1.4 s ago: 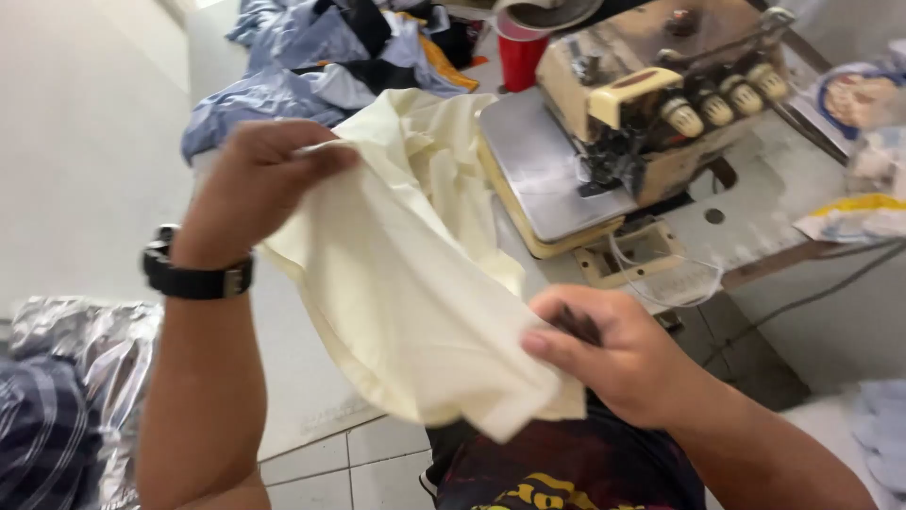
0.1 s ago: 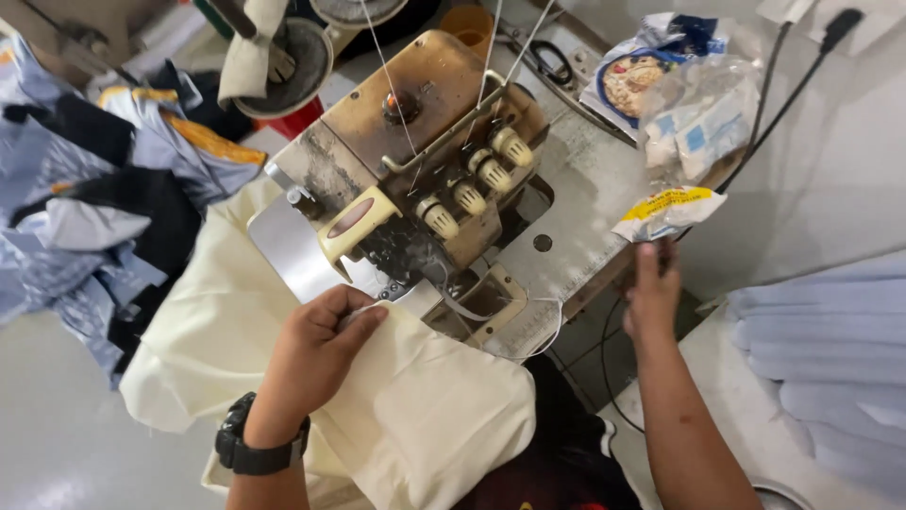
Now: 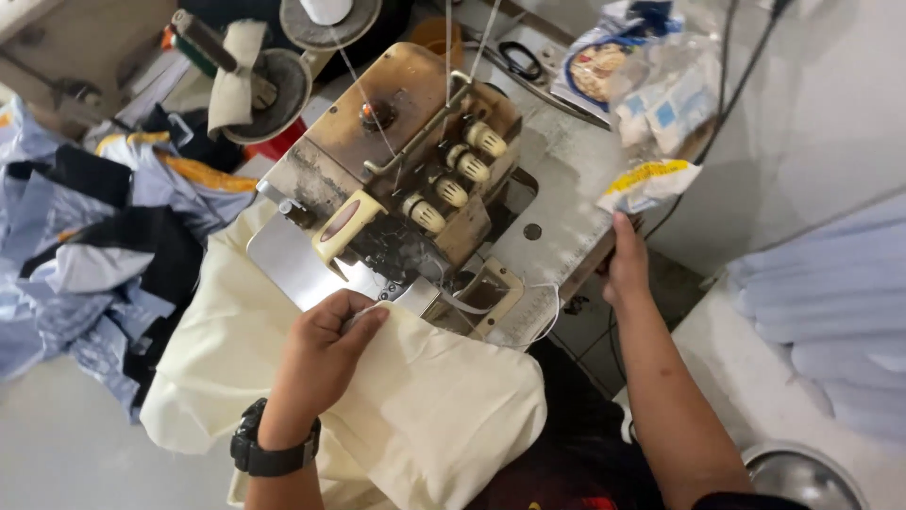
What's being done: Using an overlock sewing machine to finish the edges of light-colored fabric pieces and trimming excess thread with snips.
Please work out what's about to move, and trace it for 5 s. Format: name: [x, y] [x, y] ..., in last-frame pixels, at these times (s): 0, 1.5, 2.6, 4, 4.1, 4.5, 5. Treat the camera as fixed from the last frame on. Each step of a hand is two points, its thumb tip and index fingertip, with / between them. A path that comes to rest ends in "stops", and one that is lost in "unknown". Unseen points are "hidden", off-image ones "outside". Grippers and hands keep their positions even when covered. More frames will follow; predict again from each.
cream fabric garment: [340, 375] [280, 372] [300, 360] [315, 366] stops
dark metal thread snips: hidden [469, 373] [463, 322] [502, 321] [504, 319] [446, 289] [485, 293]
left hand: [380, 314]/[383, 318] [372, 344]/[379, 354] [394, 305]/[393, 301] [430, 310]/[416, 286] stops
right hand: [616, 211]/[610, 209] [439, 391]/[443, 387] [460, 324]/[417, 289] [470, 331]/[470, 333] [472, 331]/[472, 327] [448, 287]/[431, 276] [468, 314]/[463, 285]

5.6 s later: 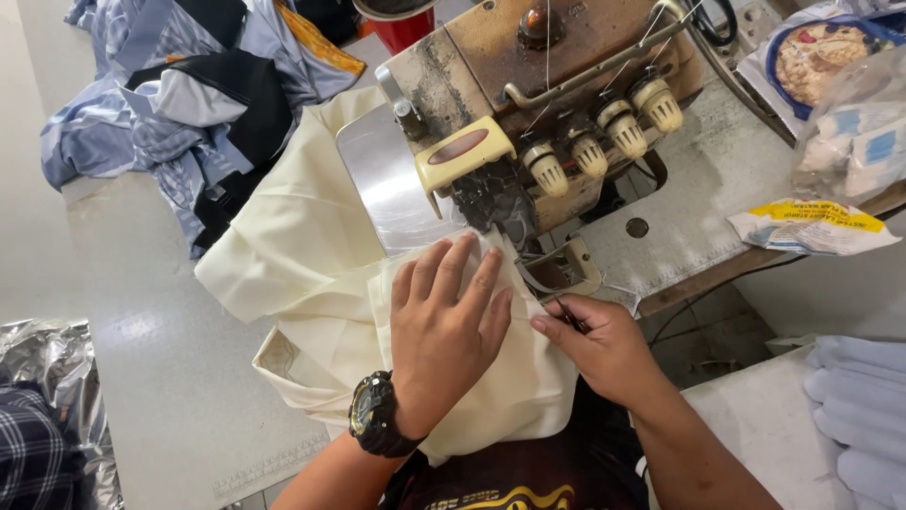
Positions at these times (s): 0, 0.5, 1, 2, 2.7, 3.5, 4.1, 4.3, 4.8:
cream fabric garment: [365, 280] [366, 279] [375, 283] [382, 283] [394, 282] [374, 276] [368, 267] [373, 268] [377, 282]
dark metal thread snips: [569, 317] [573, 320] [586, 384] hidden [610, 235] hidden hidden hidden hidden
left hand: [508, 286]/[499, 248] [509, 285]/[498, 246] [539, 346]/[514, 358] [494, 359]/[491, 354] [397, 325]/[403, 319] [531, 349]/[526, 302] [501, 287]/[497, 268] [520, 340]/[486, 327] [486, 398]/[483, 408]
right hand: [536, 320]/[535, 327] [542, 322]/[542, 327] [550, 387]/[553, 395] [494, 364]/[475, 342] [585, 218]/[589, 219] [433, 437]/[427, 431] [454, 440]/[445, 436] [466, 408]/[455, 406] [465, 403]/[463, 413]

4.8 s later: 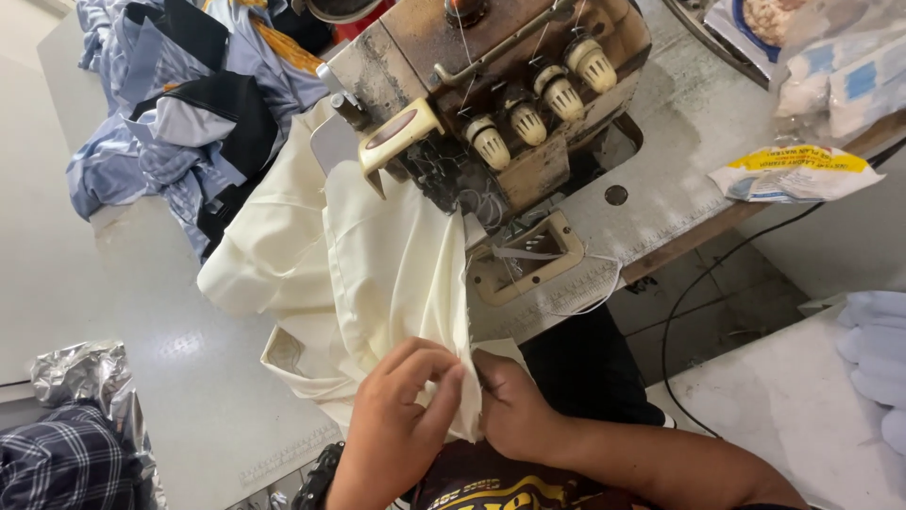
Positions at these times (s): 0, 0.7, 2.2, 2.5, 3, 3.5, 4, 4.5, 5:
cream fabric garment: [354, 269] [354, 284] [345, 258] [340, 263] [343, 263] [341, 257] [352, 259] [343, 242] [344, 257]
dark metal thread snips: hidden [399, 367] [827, 182] [483, 296] hidden hidden hidden [476, 290] [503, 314]
left hand: [461, 369]/[461, 379] [344, 264]/[350, 228] [358, 289]/[377, 279] [448, 309]/[453, 319] [491, 325]/[488, 317] [469, 269]/[473, 248] [437, 314]/[443, 324] [413, 283]/[419, 277] [482, 301]/[487, 302]
right hand: [451, 378]/[451, 389] [388, 376]/[369, 345] [793, 148]/[849, 114] [449, 306]/[457, 310] [446, 311]/[460, 322] [449, 321]/[473, 343] [457, 358]/[444, 363] [446, 296]/[448, 240] [470, 316]/[481, 336]

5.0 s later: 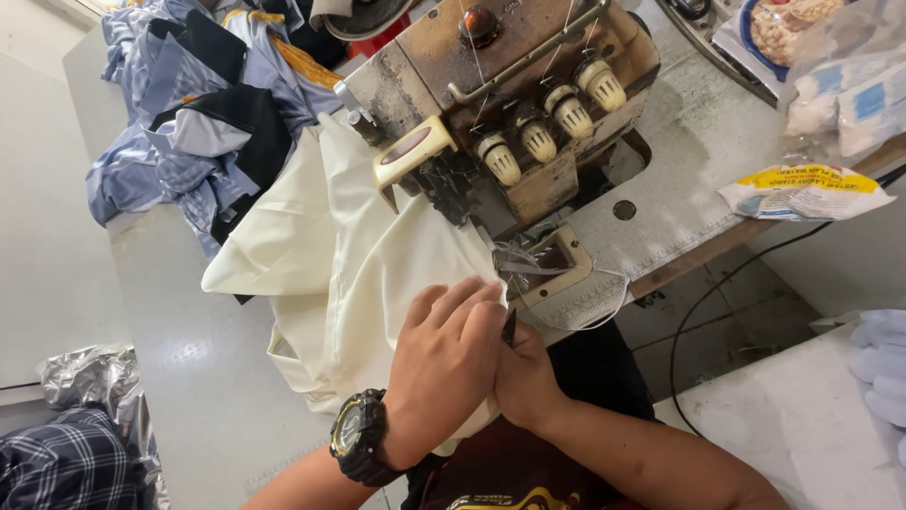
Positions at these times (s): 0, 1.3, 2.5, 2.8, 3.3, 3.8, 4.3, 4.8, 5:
cream fabric garment: [354, 269] [356, 274] [353, 233] [348, 246] [350, 269] [349, 270] [349, 268] [343, 259] [343, 261]
dark metal thread snips: [510, 327] [499, 361] [481, 354] [477, 314] [480, 359] [481, 368] [483, 366] [483, 355] [486, 356]
left hand: [490, 315]/[495, 317] [429, 347]/[427, 351] [404, 283]/[412, 273] [437, 294]/[440, 296] [476, 313]/[469, 320] [471, 316]/[469, 321] [470, 311]/[474, 317] [465, 280]/[467, 277] [465, 275]/[475, 269]
right hand: [477, 329]/[488, 349] [461, 362]/[467, 357] [451, 352]/[445, 320] [442, 314]/[425, 285] [453, 358]/[470, 371] [449, 364]/[473, 386] [451, 362]/[474, 386] [461, 355]/[471, 373] [462, 354]/[469, 375]

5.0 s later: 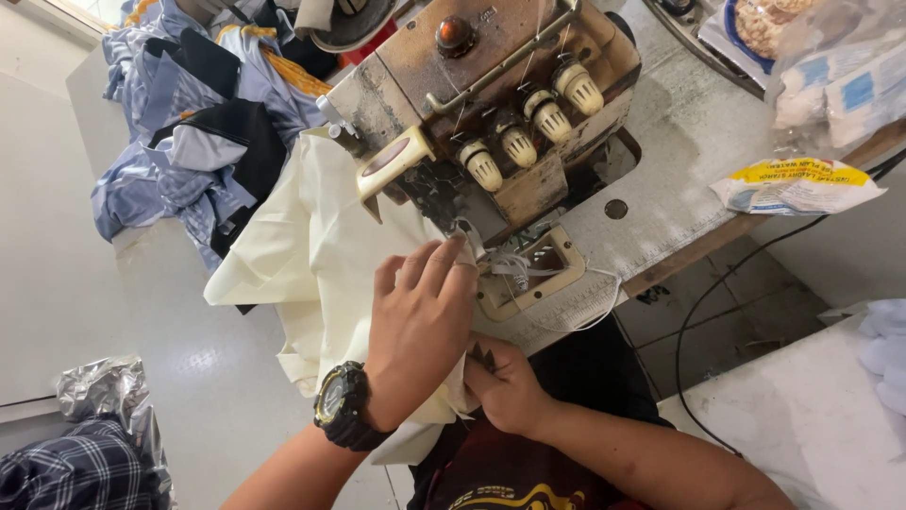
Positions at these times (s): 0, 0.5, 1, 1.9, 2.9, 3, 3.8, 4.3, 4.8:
cream fabric garment: [337, 269] [353, 272] [352, 290] [343, 279] [337, 271] [335, 272] stops
dark metal thread snips: [483, 358] [487, 362] [490, 365] [461, 386] [463, 351] [465, 362] [472, 369] [477, 373] [484, 379]
left hand: [457, 279]/[466, 273] [401, 356]/[406, 349] [374, 352]/[388, 342] [408, 334]/[373, 311] [434, 322]/[426, 321] [456, 328]/[450, 324] [468, 318]/[475, 323] [466, 289]/[468, 299] [452, 307]/[457, 301]
right hand: [459, 356]/[466, 378] [465, 363]/[450, 376] [468, 361]/[453, 375] [437, 378]/[412, 362] [434, 346]/[421, 310] [442, 353]/[455, 369] [463, 366]/[482, 386] [449, 366]/[458, 381] [457, 366]/[436, 354]

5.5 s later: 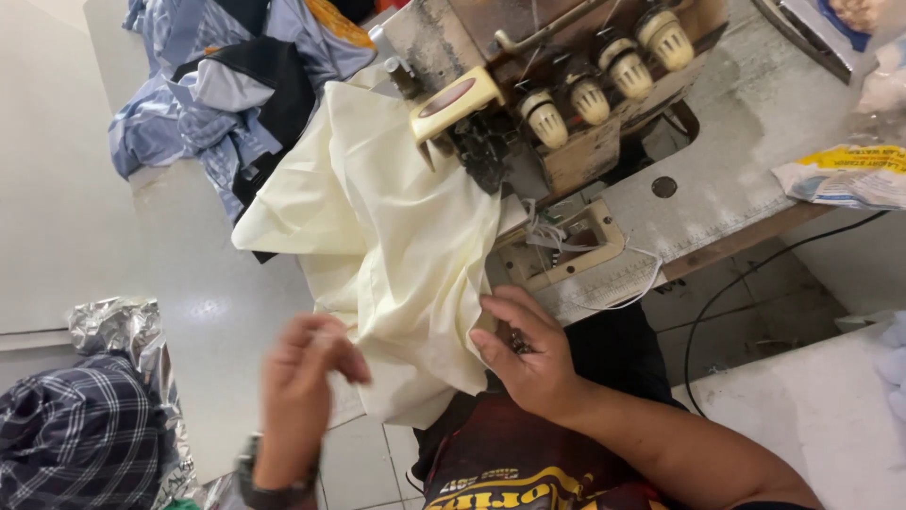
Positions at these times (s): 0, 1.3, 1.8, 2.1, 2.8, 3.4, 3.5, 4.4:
cream fabric garment: [382, 248] [367, 233] [353, 195] [387, 240] [377, 239] [376, 233] [371, 234] [387, 221]
dark metal thread snips: [517, 340] [520, 320] [411, 318] [476, 342] [488, 345] [497, 347] [498, 347] [514, 291]
left hand: [332, 335]/[343, 330] [446, 285]/[411, 252] [423, 208]/[419, 248] [391, 226]/[376, 257] [536, 303]/[527, 291] [533, 273]/[528, 241] [530, 257]/[521, 218] [461, 215]/[472, 214]
right hand: [479, 336]/[478, 305] [488, 315]/[471, 291] [402, 318]/[417, 323] [455, 339]/[443, 297] [483, 332]/[513, 359] [468, 348]/[479, 389] [467, 345]/[469, 378] [500, 284]/[504, 221]

